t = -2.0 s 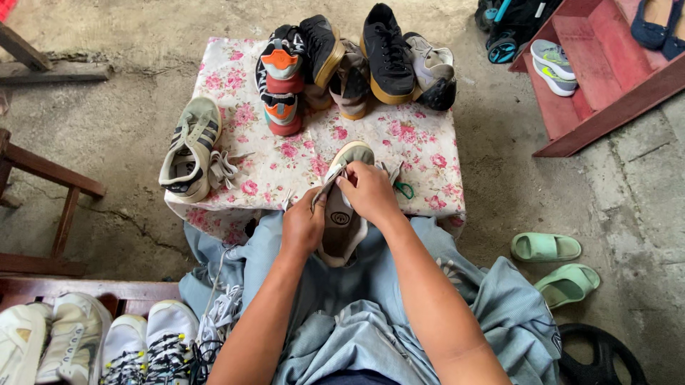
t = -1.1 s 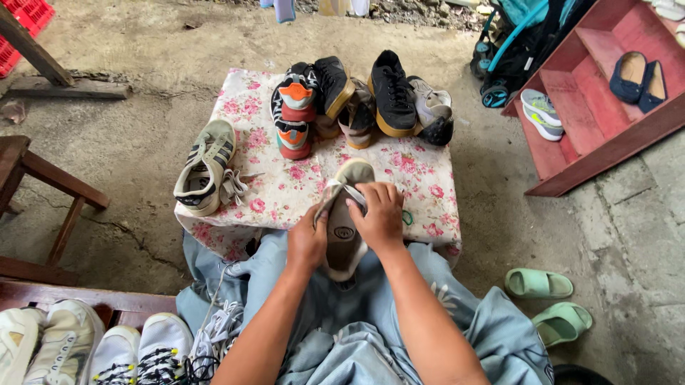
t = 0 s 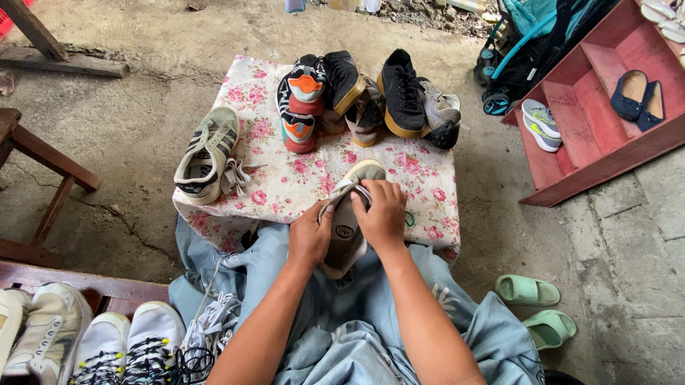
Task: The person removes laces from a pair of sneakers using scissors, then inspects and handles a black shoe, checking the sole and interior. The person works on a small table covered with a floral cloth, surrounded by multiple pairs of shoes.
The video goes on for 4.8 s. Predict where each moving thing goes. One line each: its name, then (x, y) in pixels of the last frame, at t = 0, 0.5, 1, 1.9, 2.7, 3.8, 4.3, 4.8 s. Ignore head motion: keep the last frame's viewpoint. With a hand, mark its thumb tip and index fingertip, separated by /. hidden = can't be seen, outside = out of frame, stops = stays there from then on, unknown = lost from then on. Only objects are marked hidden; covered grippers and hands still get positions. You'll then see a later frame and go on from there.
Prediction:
grey-green striped sneaker: (346, 221) (345, 222) (343, 219) (341, 216) (335, 203) (345, 206) (335, 213) (344, 206)
white shoelace: (353, 187) (376, 202) (341, 180) (343, 180) (363, 181) (355, 179) (318, 176) (246, 182)
left hand: (330, 207)/(330, 201) (318, 197)/(318, 194) (324, 203)/(325, 197) (321, 201)/(320, 196) (309, 197)/(309, 193) (340, 184)/(344, 173) (293, 170)/(298, 173) (144, 195)/(165, 195)
right hand: (355, 196)/(364, 185) (397, 194)/(393, 196) (347, 194)/(358, 182) (348, 194)/(356, 182) (375, 186)/(376, 185) (358, 206)/(364, 210) (365, 203)/(370, 204) (378, 198)/(382, 202)

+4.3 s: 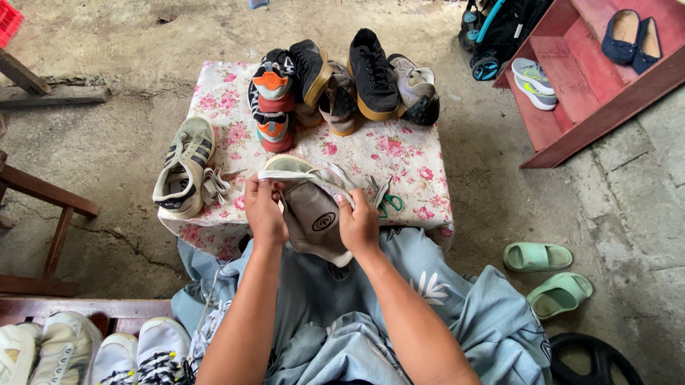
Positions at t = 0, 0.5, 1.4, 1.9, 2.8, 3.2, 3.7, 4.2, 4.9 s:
grey-green striped sneaker: (314, 211) (322, 202) (328, 206) (328, 198) (330, 197) (340, 188) (325, 200) (326, 195) (324, 192)
white shoelace: (291, 175) (223, 192) (319, 165) (296, 174) (292, 194) (277, 192) (322, 157) (245, 165) (317, 215)
left hand: (265, 174)/(270, 175) (121, 220)/(142, 218) (321, 176)/(317, 173) (252, 190)/(248, 190) (273, 212)/(269, 210) (262, 185)/(255, 181) (310, 155)/(305, 151) (219, 129)/(223, 134) (321, 209)/(325, 208)
right hand: (342, 196)/(347, 196) (355, 189)/(360, 192) (350, 196)/(354, 203) (362, 186)/(365, 196) (363, 185)/(365, 194) (369, 185)/(371, 194) (347, 196)/(351, 201) (348, 188)/(353, 198) (317, 233)/(323, 199)

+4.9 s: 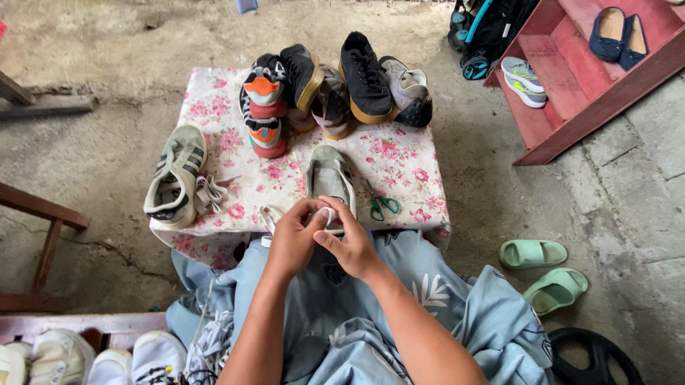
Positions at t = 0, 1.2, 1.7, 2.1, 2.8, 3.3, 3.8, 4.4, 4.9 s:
white shoelace: (318, 217) (315, 230) (321, 232) (322, 232) (327, 224) (333, 220) (277, 162) (282, 204) (302, 198)
left hand: (321, 211)/(325, 210) (317, 229)/(317, 228) (328, 233)/(328, 232) (332, 232)/(334, 232) (327, 227)/(330, 230) (326, 227)/(332, 235) (222, 152)/(248, 159) (241, 130)/(254, 144) (253, 186)/(258, 192)
right hand: (319, 235)/(323, 201) (334, 228)/(333, 231) (345, 223)/(342, 223) (342, 226)/(339, 224) (344, 216)/(339, 213) (368, 191)/(361, 193) (407, 181)/(407, 194) (281, 193)/(274, 203) (327, 210)/(321, 219)

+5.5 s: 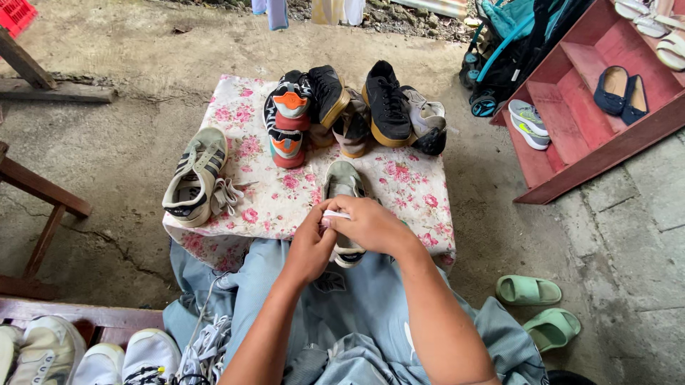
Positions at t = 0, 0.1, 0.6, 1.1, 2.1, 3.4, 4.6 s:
grey-green striped sneaker: (345, 195) (345, 195) (345, 195) (345, 195) (349, 213) (342, 236) (337, 208)
white shoelace: (333, 216) (324, 218) (306, 211) (292, 203) (229, 200) (245, 193) (245, 193)
green-handled scissors: (394, 222) (394, 222) (394, 222) (394, 222) (394, 222) (393, 227) (332, 215)
left hand: (334, 224)/(335, 202) (329, 223)/(329, 198) (306, 203)/(298, 191) (305, 219)/(319, 216) (278, 185)/(262, 166) (334, 206)/(332, 203) (312, 195)/(313, 196)
right hand: (330, 221)/(326, 213) (326, 217)/(322, 213) (314, 238)/(320, 209) (307, 239)/(308, 209) (360, 221)/(372, 201) (400, 232)/(399, 221) (318, 230)/(329, 221)

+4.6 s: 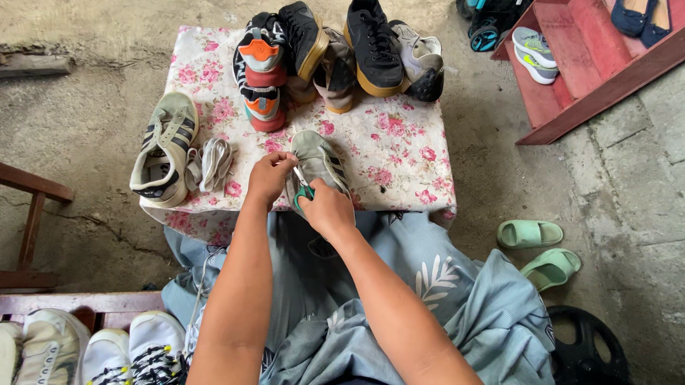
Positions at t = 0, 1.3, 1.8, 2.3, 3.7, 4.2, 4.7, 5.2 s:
grey-green striped sneaker: (319, 174) (312, 184) (331, 188) (334, 191) (332, 193) (336, 190) (330, 187) (328, 188)
green-handled scissors: (303, 187) (423, 165) (388, 175) (370, 188) (376, 188) stops
left hand: (292, 162)/(294, 163) (398, 166)/(401, 137) (315, 194)/(316, 179) (316, 183)/(315, 179) (314, 200)/(310, 171) (334, 196)/(331, 196) (207, 202)/(213, 199) (216, 246)/(210, 238)
right hand: (301, 199)/(313, 188) (412, 168)/(418, 161) (370, 183)/(374, 177) (353, 192)/(369, 180) (360, 188)/(370, 185) stops

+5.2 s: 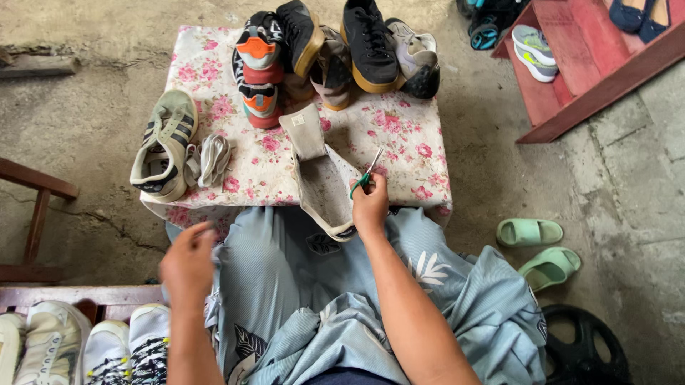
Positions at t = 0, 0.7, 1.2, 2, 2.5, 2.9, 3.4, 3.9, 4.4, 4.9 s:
grey-green striped sneaker: (323, 184) (336, 181) (326, 183) (337, 186) (332, 183) (326, 180) (327, 176) (322, 172) (310, 190) (312, 184)
green-handled scissors: (365, 178) (365, 176) (363, 175) (364, 177) (366, 176) (364, 175) (377, 181) (378, 185) (364, 167) hidden
left hand: (212, 240)/(207, 232) (323, 182)/(320, 177) (179, 238)/(173, 241) (329, 181)/(327, 177) (312, 165)/(310, 167) (158, 236)/(140, 230) (327, 205)/(313, 199) (320, 205)/(327, 208) (298, 211)/(290, 187) (309, 214)/(293, 182)
right hand: (354, 182)/(366, 178) (353, 181)/(367, 174) (352, 181)/(366, 174) (353, 182)/(365, 176) (353, 179)/(367, 173) (354, 181)/(368, 173) (359, 182)/(375, 175) (360, 185)/(377, 177) (353, 171)/(370, 171) (346, 153)/(351, 145)

